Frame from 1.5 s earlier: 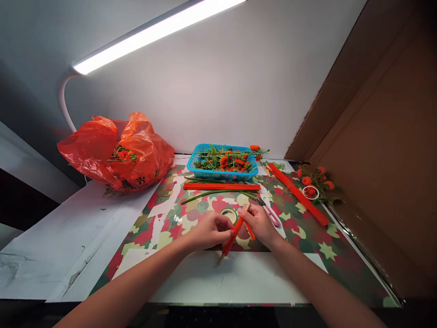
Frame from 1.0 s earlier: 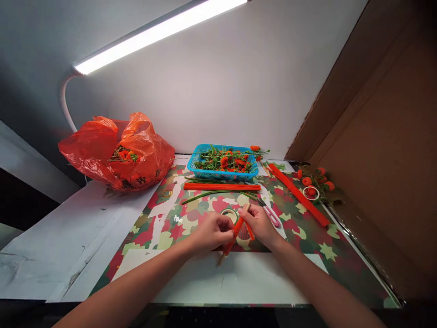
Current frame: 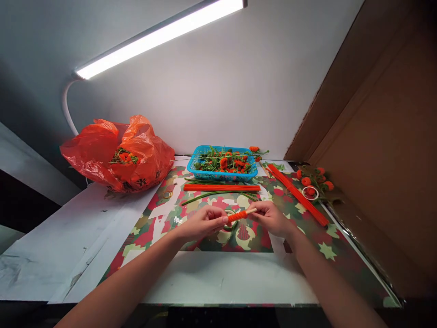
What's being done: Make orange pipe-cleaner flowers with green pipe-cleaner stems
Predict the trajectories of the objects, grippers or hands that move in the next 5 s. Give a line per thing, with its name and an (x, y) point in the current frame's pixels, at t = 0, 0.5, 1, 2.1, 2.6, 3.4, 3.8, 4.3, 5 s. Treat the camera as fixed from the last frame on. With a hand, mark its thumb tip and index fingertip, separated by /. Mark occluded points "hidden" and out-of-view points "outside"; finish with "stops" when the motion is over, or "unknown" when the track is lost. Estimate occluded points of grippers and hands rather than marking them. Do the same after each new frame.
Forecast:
orange pipe cleaner: (235, 217) (231, 225) (234, 208) (237, 221) (234, 210) (232, 210) (228, 216) (228, 219) (228, 196)
thin wooden stick: (234, 218) (232, 225) (233, 209) (236, 221) (234, 210) (232, 210) (228, 216) (228, 219) (227, 196)
left hand: (230, 219)/(225, 231) (226, 225)/(218, 234) (232, 211)/(225, 222) (227, 222)/(223, 228) (224, 212)/(220, 218) (224, 213)/(218, 220) (223, 217)/(213, 229) (220, 220)/(218, 234) (212, 196)/(212, 194)
right hand: (246, 214)/(247, 222) (242, 219)/(244, 225) (244, 205)/(245, 208) (250, 211)/(256, 224) (243, 212)/(245, 209) (244, 211)/(242, 207) (247, 216)/(235, 212) (243, 217)/(238, 219) (251, 200)/(255, 212)

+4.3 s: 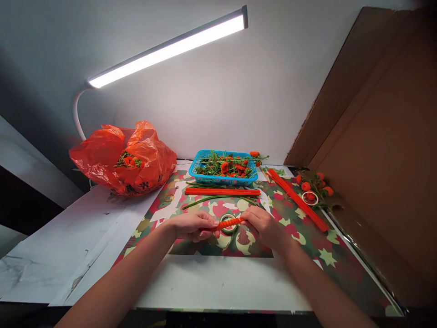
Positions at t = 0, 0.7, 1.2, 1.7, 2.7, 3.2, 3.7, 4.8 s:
orange pipe cleaner: (228, 223) (228, 200) (224, 204) (223, 204) (225, 208) (224, 210) (224, 211) (229, 220)
thin wooden stick: (228, 223) (228, 200) (223, 204) (223, 204) (225, 208) (224, 210) (223, 210) (228, 219)
left hand: (220, 224)/(218, 238) (213, 200)/(213, 198) (210, 195)/(208, 198) (210, 195)/(208, 197) (208, 197)/(209, 195) (210, 194)/(210, 194) (224, 211)/(227, 207) (230, 222)/(231, 224)
right hand: (244, 221)/(238, 223) (251, 204)/(255, 217) (239, 217)/(242, 227) (237, 219)/(244, 230) (242, 222)/(250, 229) (240, 225)/(240, 234) (236, 230)/(236, 240) (232, 227)/(227, 237)

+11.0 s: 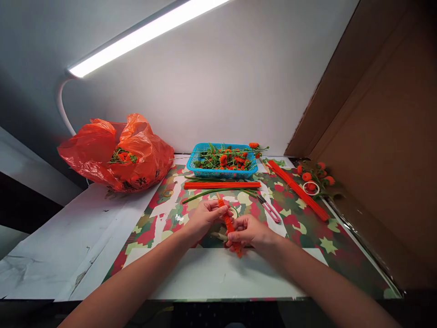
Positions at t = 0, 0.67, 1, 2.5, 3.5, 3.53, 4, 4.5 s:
orange pipe cleaner: (229, 227) (225, 217) (224, 220) (223, 211) (226, 207) stops
thin wooden stick: (229, 224) (224, 215) (223, 217) (223, 210) (226, 206) stops
left hand: (230, 206)/(228, 211) (220, 195)/(221, 193) (223, 198)/(220, 205) (228, 204)/(223, 206) (228, 208)/(229, 211) stops
right hand: (227, 238)/(228, 237) (238, 237)/(224, 235) (230, 238)/(223, 233) (227, 225)/(225, 225) (235, 222)/(230, 223) (235, 221)/(230, 223) (235, 222)/(230, 224) (229, 219)/(225, 218)

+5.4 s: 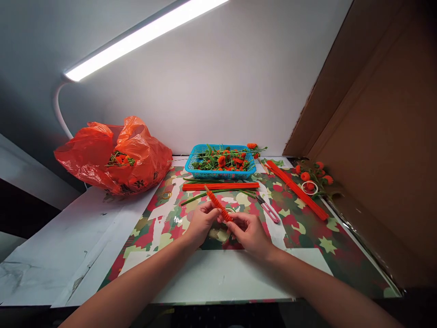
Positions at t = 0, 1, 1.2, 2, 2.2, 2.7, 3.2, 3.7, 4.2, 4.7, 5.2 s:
orange pipe cleaner: (223, 210) (223, 210) (223, 209) (223, 210) (222, 211) (223, 209) (225, 207) (221, 207) (222, 208) (225, 202) (223, 206)
thin wooden stick: (223, 210) (223, 210) (223, 209) (223, 210) (222, 211) (223, 209) (225, 207) (221, 207) (222, 208) (224, 201) (223, 205)
left hand: (223, 210)/(222, 213) (225, 207)/(225, 209) (225, 207)/(225, 210) (224, 209)/(223, 214) (224, 210)/(223, 214) (225, 207)/(226, 210) (229, 206)/(227, 213) (211, 190)/(216, 189) (215, 194)/(211, 202) (221, 200)/(225, 198) (226, 206)/(225, 212)
right hand: (225, 222)/(220, 219) (226, 221)/(221, 221) (225, 221)/(221, 221) (226, 222)/(220, 220) (227, 223)/(220, 221) (227, 220)/(223, 221) (228, 220)/(224, 219) (229, 219)/(226, 223) (228, 222)/(226, 217) (232, 214)/(229, 212) (231, 215)/(227, 218)

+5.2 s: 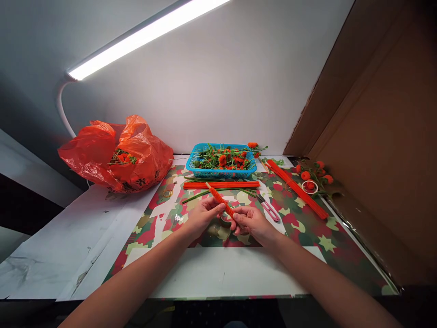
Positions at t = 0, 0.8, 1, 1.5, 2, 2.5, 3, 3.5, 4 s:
orange pipe cleaner: (224, 204) (214, 197) (208, 189) (182, 177) (210, 188) (204, 176) (205, 187) (185, 168) (215, 184)
thin wooden stick: (223, 203) (216, 199) (223, 200) (236, 194) (231, 197) (232, 197) (232, 198) (229, 199) (233, 200)
green pipe cleaner: (220, 189) (220, 189) (220, 189) (220, 189) (220, 189) (220, 189) (219, 191) (219, 179) (270, 216)
left hand: (227, 204)/(225, 210) (230, 209)/(229, 206) (221, 199)/(220, 193) (199, 183)/(196, 182) (219, 201)/(216, 201) (200, 192)/(199, 193) (196, 196)/(195, 197) (186, 180)/(185, 181) (228, 208)/(223, 207)
right hand: (232, 214)/(228, 217) (233, 211)/(236, 224) (234, 209)/(239, 220) (249, 201)/(254, 210) (236, 225)/(230, 220) (249, 199)/(245, 198) (251, 199)/(249, 199) (250, 201)/(246, 203) (233, 211)/(230, 201)

